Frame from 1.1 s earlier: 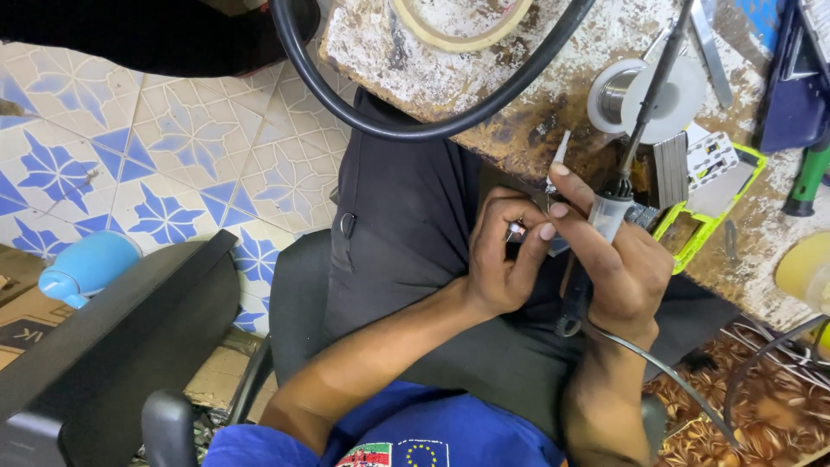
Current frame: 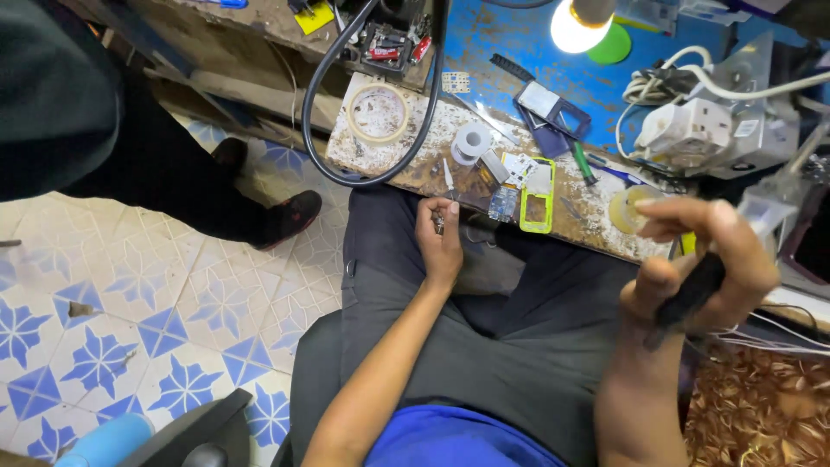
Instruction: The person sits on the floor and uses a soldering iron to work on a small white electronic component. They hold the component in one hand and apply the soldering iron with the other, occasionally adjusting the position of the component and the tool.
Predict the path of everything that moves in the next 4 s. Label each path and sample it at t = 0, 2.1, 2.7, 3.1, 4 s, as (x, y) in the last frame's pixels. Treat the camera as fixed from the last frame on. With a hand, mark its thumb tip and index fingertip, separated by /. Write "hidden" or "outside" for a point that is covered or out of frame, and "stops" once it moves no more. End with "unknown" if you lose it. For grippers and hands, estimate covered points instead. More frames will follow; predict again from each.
small thin metal blade: (572, 214) (572, 214) (572, 214) (572, 214) (571, 234)

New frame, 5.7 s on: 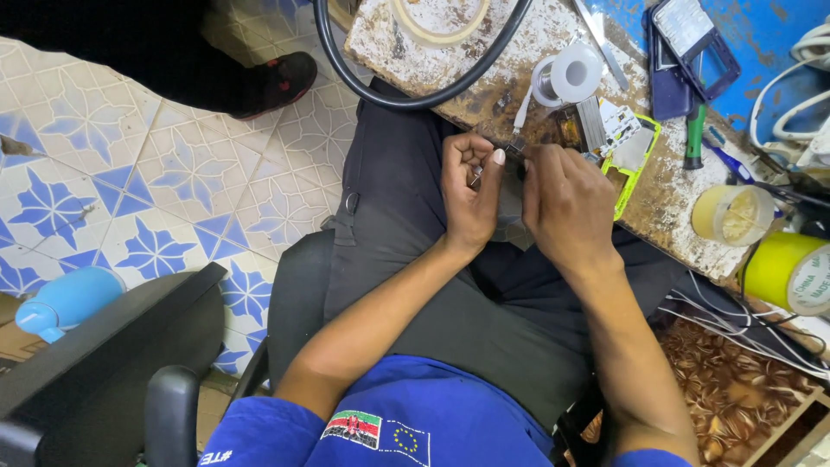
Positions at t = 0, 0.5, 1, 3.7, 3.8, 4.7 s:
small white USB connector: (521, 114) (521, 114) (521, 114) (517, 168) (520, 166) (537, 143)
small thin metal blade: (515, 150) (511, 149) (514, 148) (674, 200) stops
left hand: (496, 151)/(489, 147) (494, 151)/(486, 146) (492, 151)/(488, 147) (527, 176)/(523, 161) (527, 176)/(523, 159) (544, 147)/(547, 130)

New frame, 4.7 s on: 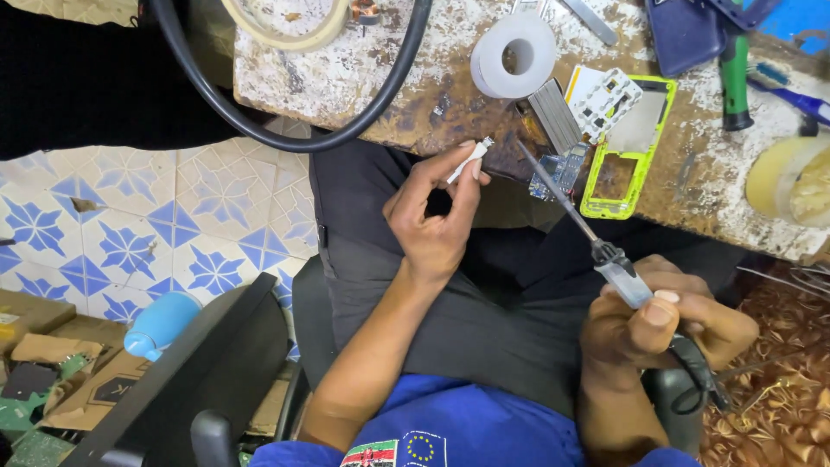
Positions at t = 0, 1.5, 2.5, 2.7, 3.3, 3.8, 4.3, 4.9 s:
soldering iron with grey and black handle: (608, 256) (595, 240) (590, 232) (590, 232) (604, 258) (603, 262) (604, 267) (606, 269)
small white USB connector: (472, 156) (473, 152) (474, 148) (475, 148) (470, 163) (468, 179) stops
left hand: (472, 167)/(469, 147) (479, 163)/(464, 145) (481, 158)/(465, 141) (482, 158)/(464, 141) (476, 175)/(460, 158) (472, 187)/(454, 173) stops
right hand: (667, 296)/(684, 303) (638, 286)/(640, 274) (630, 268)/(652, 273) (630, 270)/(651, 274) (656, 291)/(664, 297) (651, 285)/(668, 300) (651, 295)/(667, 304) (651, 298)/(668, 307)

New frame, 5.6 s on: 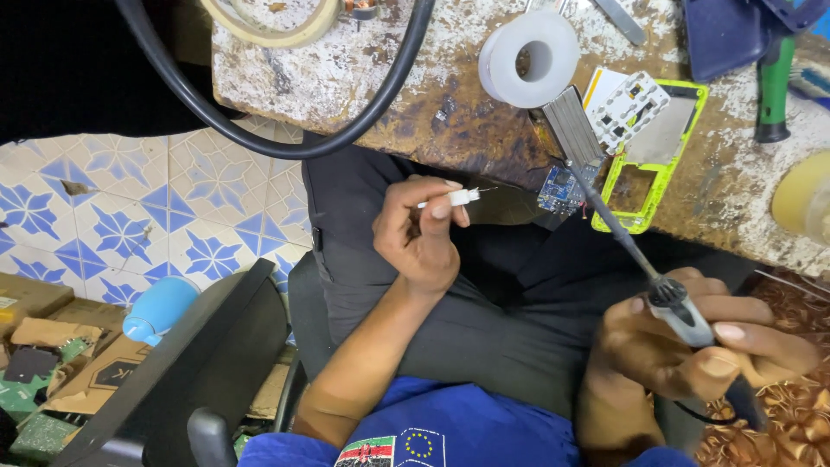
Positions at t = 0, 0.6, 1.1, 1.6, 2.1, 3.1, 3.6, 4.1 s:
soldering iron with grey and black handle: (665, 293) (727, 306) (731, 292) (724, 284) (702, 279) (659, 256) (739, 258) (786, 335)
small white USB connector: (458, 197) (541, 238) (552, 250) (578, 269) (574, 280) (583, 295) (574, 269) (557, 236)
left hand: (445, 207)/(455, 195) (532, 241)/(525, 235) (545, 252)/(542, 242) (557, 267)/(573, 239) (564, 273)/(570, 268) (564, 303)/(564, 264) (564, 286)/(562, 271) (560, 246)/(542, 257)
right hand: (724, 345)/(734, 328) (779, 367)/(786, 353) (783, 349)/(786, 334) (774, 353)/(775, 326) (747, 345)/(753, 313) (583, 304)/(646, 294) (674, 321)/(723, 306) (752, 370)/(709, 359)

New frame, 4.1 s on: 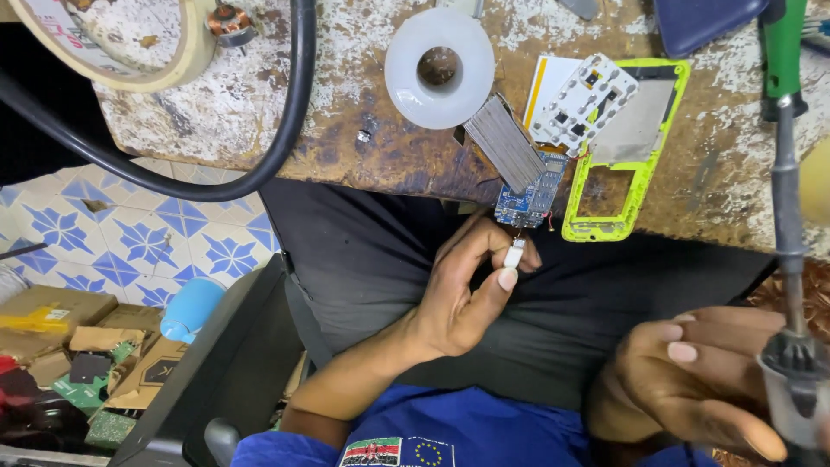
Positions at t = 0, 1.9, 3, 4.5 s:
soldering iron with grey and black handle: (794, 357) (769, 452) (682, 404) (689, 413)
left hand: (512, 273)/(503, 277) (507, 271)/(492, 291) stops
right hand: (750, 398)/(702, 381) (821, 425)/(798, 424) (729, 416)/(721, 425) (731, 401)/(720, 426)

